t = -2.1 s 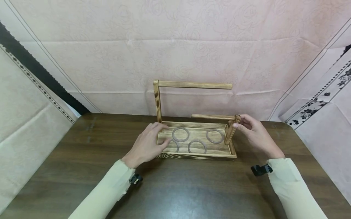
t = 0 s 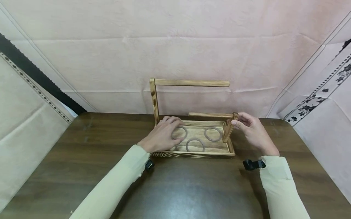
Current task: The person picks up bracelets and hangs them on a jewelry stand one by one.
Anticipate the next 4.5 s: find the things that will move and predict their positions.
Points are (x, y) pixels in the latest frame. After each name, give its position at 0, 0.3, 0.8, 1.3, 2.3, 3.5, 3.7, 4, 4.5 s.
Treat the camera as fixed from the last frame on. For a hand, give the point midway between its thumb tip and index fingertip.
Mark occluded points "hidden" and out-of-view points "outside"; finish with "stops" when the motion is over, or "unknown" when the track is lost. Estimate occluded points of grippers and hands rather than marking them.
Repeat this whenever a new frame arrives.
left hand: (183, 131) (185, 131) (190, 131) (194, 131) (200, 132) (208, 134) (210, 135) (212, 136) (215, 136)

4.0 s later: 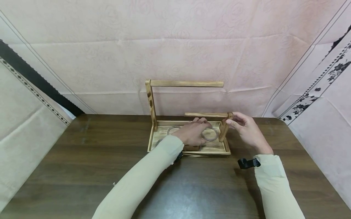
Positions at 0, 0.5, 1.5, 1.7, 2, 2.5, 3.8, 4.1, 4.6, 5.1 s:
left hand: (208, 135) (211, 136) (214, 138) (213, 137) (212, 142) (214, 142) (211, 139) (210, 137) stops

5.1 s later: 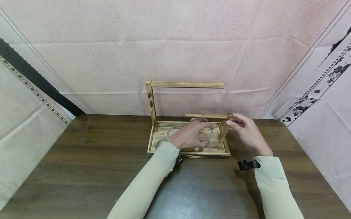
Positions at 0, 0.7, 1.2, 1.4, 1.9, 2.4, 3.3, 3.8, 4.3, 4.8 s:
translucent lilac bangle: (205, 133) (203, 133) (200, 135) (198, 135) (194, 135) (189, 132) (182, 129) (180, 128) (178, 125) (177, 123)
left hand: (209, 137) (207, 137) (204, 139) (202, 139) (198, 139) (194, 136) (187, 134) (182, 131) (181, 127) (180, 126)

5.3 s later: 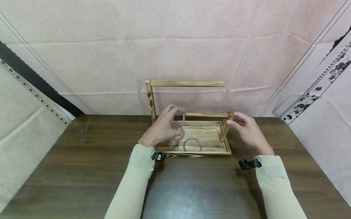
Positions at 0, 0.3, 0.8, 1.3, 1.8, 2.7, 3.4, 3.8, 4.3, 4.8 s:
translucent lilac bangle: (178, 120) (178, 119) (179, 117) (182, 117) (185, 118) (189, 120) (193, 121) (195, 122) stops
left hand: (181, 122) (181, 121) (182, 118) (184, 119) (187, 120) (191, 122) (196, 123) (198, 124) stops

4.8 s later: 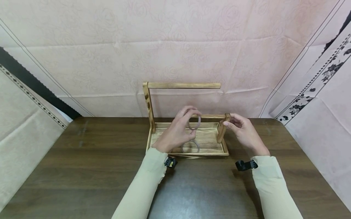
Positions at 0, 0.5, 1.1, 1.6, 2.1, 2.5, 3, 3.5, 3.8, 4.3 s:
translucent lilac bangle: (195, 122) (197, 122) (201, 123) (205, 123) (209, 123) (211, 123) stops
left hand: (197, 124) (199, 124) (204, 124) (208, 124) (212, 124) (214, 124) (215, 124) (215, 124) (214, 125) (205, 130)

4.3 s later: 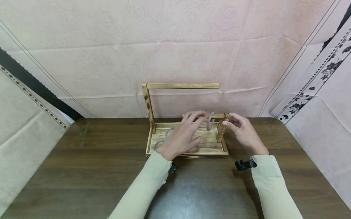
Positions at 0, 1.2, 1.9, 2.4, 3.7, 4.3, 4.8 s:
left hand: (204, 130) (192, 142) (193, 145) (198, 147) (192, 149) (193, 149) (197, 146)

